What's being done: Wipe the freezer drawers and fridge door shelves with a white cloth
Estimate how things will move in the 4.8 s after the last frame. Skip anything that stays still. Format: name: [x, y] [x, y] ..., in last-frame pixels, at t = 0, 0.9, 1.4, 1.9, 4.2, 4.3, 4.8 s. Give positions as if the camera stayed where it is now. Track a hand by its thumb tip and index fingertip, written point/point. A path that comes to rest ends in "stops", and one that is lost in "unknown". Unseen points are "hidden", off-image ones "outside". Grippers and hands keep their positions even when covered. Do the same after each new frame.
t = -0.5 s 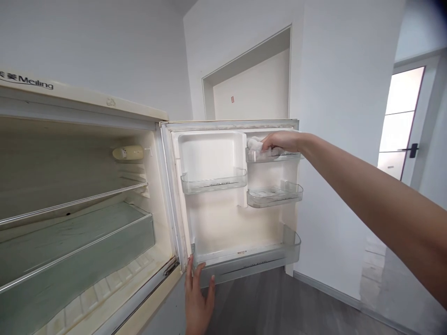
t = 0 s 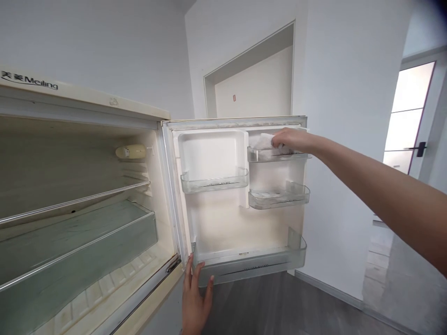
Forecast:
white cloth: [266, 142] hidden hidden [313, 148] [280, 170] [272, 171] [259, 176]

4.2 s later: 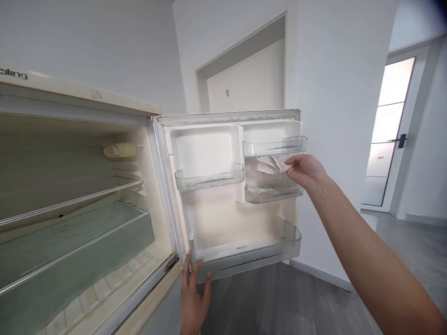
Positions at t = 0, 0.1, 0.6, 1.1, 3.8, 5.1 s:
white cloth: [275, 165] [267, 166] [254, 171] [265, 175] [287, 168] [268, 171]
right hand: [286, 162]/[290, 150] [277, 162]/[282, 151] [257, 171]/[256, 164] [267, 166]/[264, 164] [284, 176]/[280, 176] [277, 165]/[270, 167]

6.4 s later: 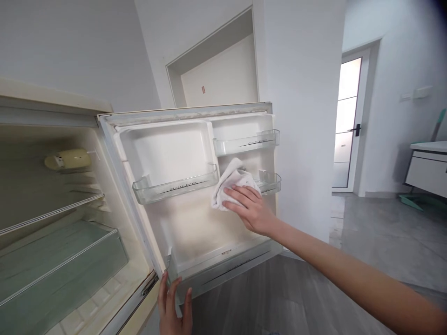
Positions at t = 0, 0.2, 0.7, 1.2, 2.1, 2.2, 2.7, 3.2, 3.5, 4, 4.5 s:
white cloth: [234, 182] [241, 188] [275, 177] [263, 205] [246, 208] [243, 211] [234, 225] [296, 191] [242, 219] [219, 266] [237, 313]
left hand: [185, 290]/[183, 281] [186, 290]/[184, 280] [189, 288]/[186, 278] [186, 290]/[184, 280] [187, 290]/[186, 278] [186, 290]/[185, 279] [183, 293]/[183, 281] [186, 300]/[184, 283] [185, 298]/[185, 281] [180, 314]/[181, 297] [201, 323]/[222, 296]
right hand: [239, 209]/[223, 205] [254, 207]/[238, 206] [286, 195]/[278, 188] [268, 203]/[276, 192] [254, 200]/[256, 188] [252, 202]/[254, 190] [243, 219]/[243, 197] [273, 203]/[286, 185] [224, 229]/[228, 204] [229, 254]/[223, 229] [259, 284]/[247, 261]

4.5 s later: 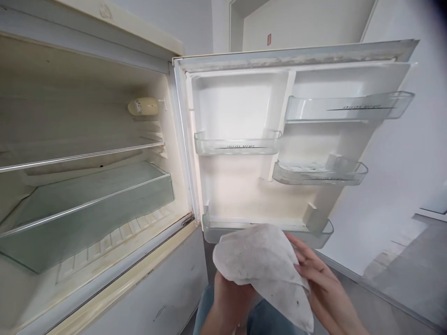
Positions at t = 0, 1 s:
white cloth: [264, 265] [277, 287]
left hand: [232, 257]/[251, 248] [242, 287]/[245, 277]
right hand: [294, 254]/[282, 233] [302, 252]/[294, 250]

